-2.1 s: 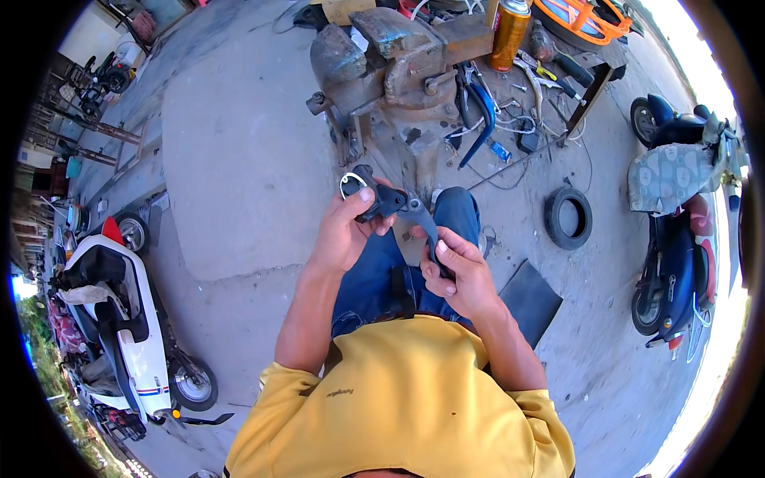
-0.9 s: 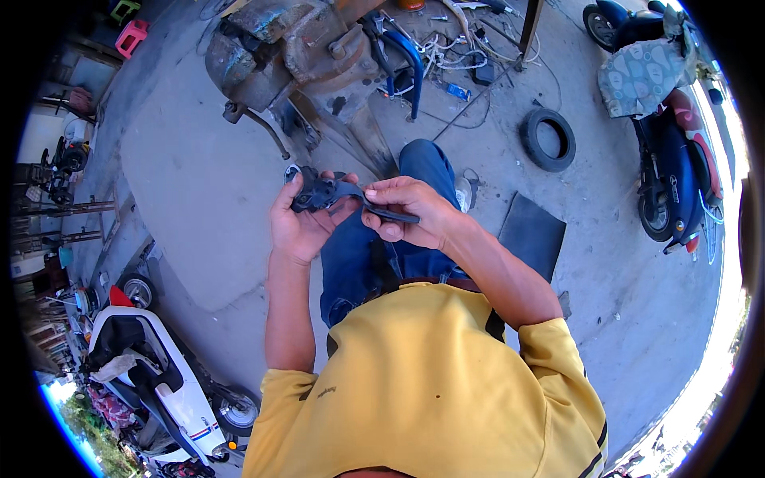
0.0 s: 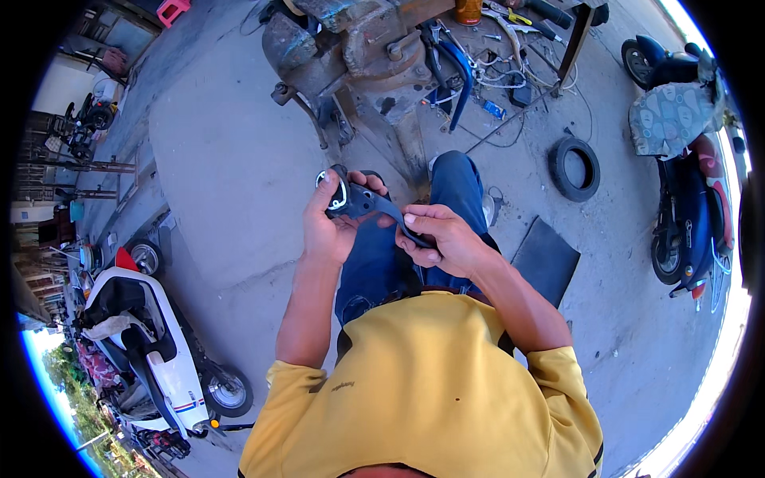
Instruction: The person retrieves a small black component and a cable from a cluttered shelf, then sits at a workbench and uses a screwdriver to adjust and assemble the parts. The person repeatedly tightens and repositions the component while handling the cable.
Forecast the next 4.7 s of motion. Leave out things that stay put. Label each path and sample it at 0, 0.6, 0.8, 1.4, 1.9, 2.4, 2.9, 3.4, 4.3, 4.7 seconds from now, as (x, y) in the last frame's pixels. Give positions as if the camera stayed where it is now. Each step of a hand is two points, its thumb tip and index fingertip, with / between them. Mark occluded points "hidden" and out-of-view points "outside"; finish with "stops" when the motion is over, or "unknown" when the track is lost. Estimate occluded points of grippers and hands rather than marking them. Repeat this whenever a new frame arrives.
black brake lever housing with clamp: (343, 195) (348, 197) (348, 192) (338, 200) (317, 194) (348, 205) (324, 201) (334, 201) (331, 210) (334, 208)
curved black brake lever: (398, 219) (405, 220) (405, 217) (398, 217) (374, 198) (384, 206) (395, 199) (392, 198) (391, 202) (390, 205)
left hand: (319, 170)/(358, 177) (327, 169)/(363, 178) (332, 167)/(366, 178) (330, 182)/(357, 186) (288, 179)/(324, 178) (325, 189)/(360, 189) (303, 191)/(337, 184) (318, 190)/(350, 180) (312, 205)/(344, 179) (318, 195)/(351, 187)
right hand: (408, 215)/(387, 225) (410, 219)/(392, 230) (415, 219)/(393, 228) (411, 209)/(393, 225) (424, 200)/(402, 181) (387, 216)/(379, 199) (419, 203)/(413, 190) (403, 215)/(400, 191) stops

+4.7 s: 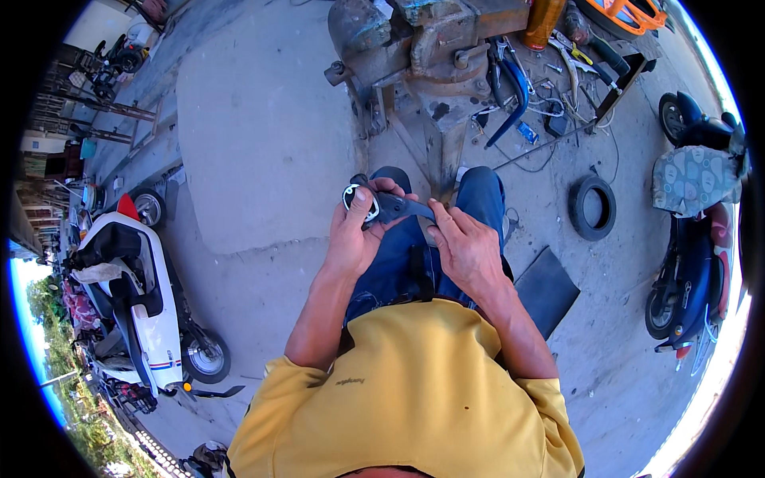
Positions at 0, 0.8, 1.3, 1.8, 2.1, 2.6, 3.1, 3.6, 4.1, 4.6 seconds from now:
black brake lever housing with clamp: (369, 203) (364, 211) (333, 193) (296, 197) (218, 215) (100, 259) (106, 161) (103, 51) (118, 5) hidden
curved black brake lever: (424, 212) (421, 235) (422, 188) (351, 175) (307, 177) (124, 184) (148, 62) outside outside hidden
left hand: (357, 187)/(390, 185) (364, 193)/(369, 179) (311, 173)/(331, 164) (271, 176)/(302, 173) (193, 203)/(228, 187) (91, 260)/(105, 219) (99, 163)/(117, 134) (96, 53)/(113, 46) (115, 6)/(126, 1) unknown
right hand: (432, 230)/(435, 203) (424, 253)/(419, 224) (436, 201)/(419, 193) (348, 170)/(347, 177) (302, 185)/(305, 185) (119, 190)/(129, 198) (151, 49)/(149, 59) outside outside unknown

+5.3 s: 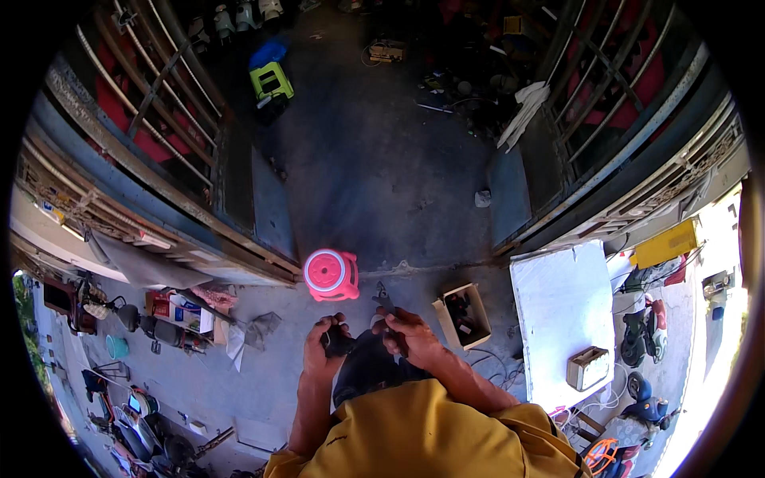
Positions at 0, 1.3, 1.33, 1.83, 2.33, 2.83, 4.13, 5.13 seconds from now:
black brake lever housing with clamp: (337, 342) (365, 32) (367, 26) (383, 6) (394, 6) outside outside outside
curved black brake lever: (385, 306) (372, 28) (374, 23) (390, 5) (399, 6) outside outside outside
left hand: (326, 320)/(334, 321) (363, 25)/(367, 28) (364, 20)/(368, 23) (379, 1)/(383, 3) (393, 3)/(396, 4) outside outside outside
right hand: (391, 311)/(383, 311) (393, 34)/(394, 39) (396, 32)/(396, 36) (421, 21)/(419, 24) (447, 3)/(446, 4) (461, 7)/(461, 9) (501, 27)/(502, 30) (488, 29)/(492, 31)

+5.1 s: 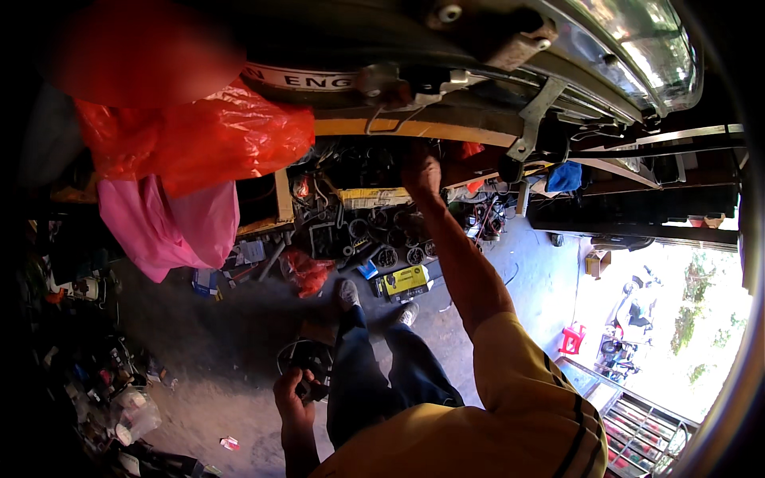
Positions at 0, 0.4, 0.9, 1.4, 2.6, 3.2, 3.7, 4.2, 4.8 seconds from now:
black brake lever housing with clamp: (311, 390) (310, 394) (309, 391) (313, 391) (316, 395) (325, 389) (329, 392) (326, 392) (321, 390)
left hand: (294, 370)/(302, 375) (293, 376)/(300, 378) (294, 372)/(301, 376) (300, 373)/(305, 374) (302, 377)/(308, 377) (314, 370)/(320, 372) (316, 374)/(323, 375) (314, 373)/(319, 375) (309, 371)/(316, 376)
right hand: (401, 163)/(407, 151) (417, 158)/(426, 140) (382, 168)/(378, 165) (379, 123)/(379, 114) (363, 168)/(361, 157) (357, 168)/(350, 158) (370, 172)/(356, 162) (397, 168)/(406, 153) (388, 161)/(400, 151)

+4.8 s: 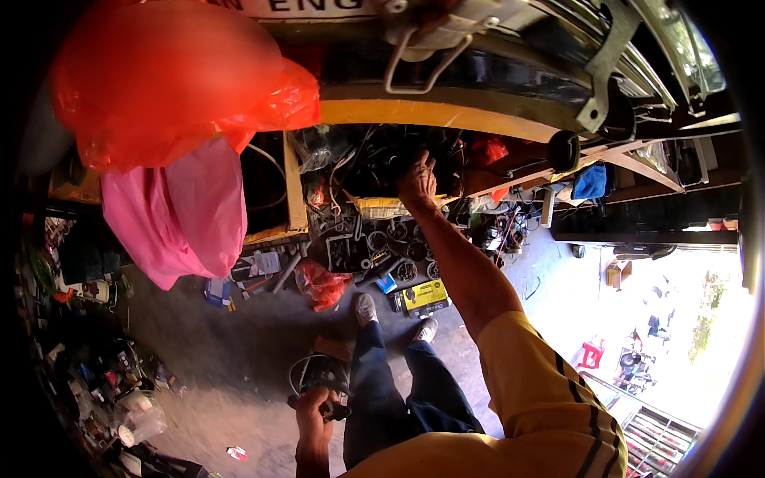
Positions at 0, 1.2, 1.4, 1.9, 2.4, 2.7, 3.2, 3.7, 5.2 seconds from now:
curved black brake lever: (326, 385) (329, 385) (326, 385) (325, 383) (326, 380) (335, 378) (332, 384) (342, 373) (337, 378)
left hand: (321, 390)/(329, 395) (322, 392)/(329, 396) (318, 391)/(324, 395) (316, 389)/(324, 393) (318, 388)/(325, 392) (326, 386)/(333, 391) (322, 390)/(328, 396) (333, 380)/(338, 385) (329, 387)/(335, 390)
right hand: (405, 169)/(417, 159) (378, 166)/(389, 150) (399, 165)/(406, 145) (422, 155)/(441, 134) (392, 169)/(412, 153) (364, 200)/(368, 178) (379, 172)/(395, 153) (352, 203)/(361, 180) (402, 170)/(400, 164)

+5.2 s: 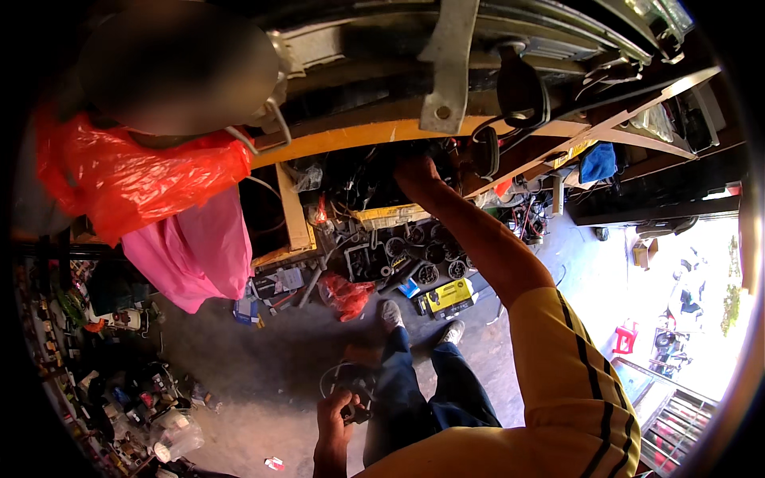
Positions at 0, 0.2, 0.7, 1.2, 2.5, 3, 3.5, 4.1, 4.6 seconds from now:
curved black brake lever: (354, 385) (357, 383) (358, 385) (361, 382) (360, 383) (368, 378) (362, 378) (358, 379) (355, 385)
left hand: (346, 394)/(353, 397) (348, 393)/(355, 396) (349, 391)/(355, 395) (352, 388)/(358, 392) (352, 392)/(359, 395) (360, 385)/(366, 389) (357, 387)/(364, 392) (351, 386)/(357, 390) (349, 393)/(356, 395)
right hand: (403, 175)/(401, 170) (411, 180)/(405, 171) (412, 198)/(403, 184) (407, 218)/(396, 202) (427, 150)/(433, 145) (388, 186)/(381, 175) (410, 166)/(417, 153) (392, 134)/(395, 120) (429, 126)/(432, 121)

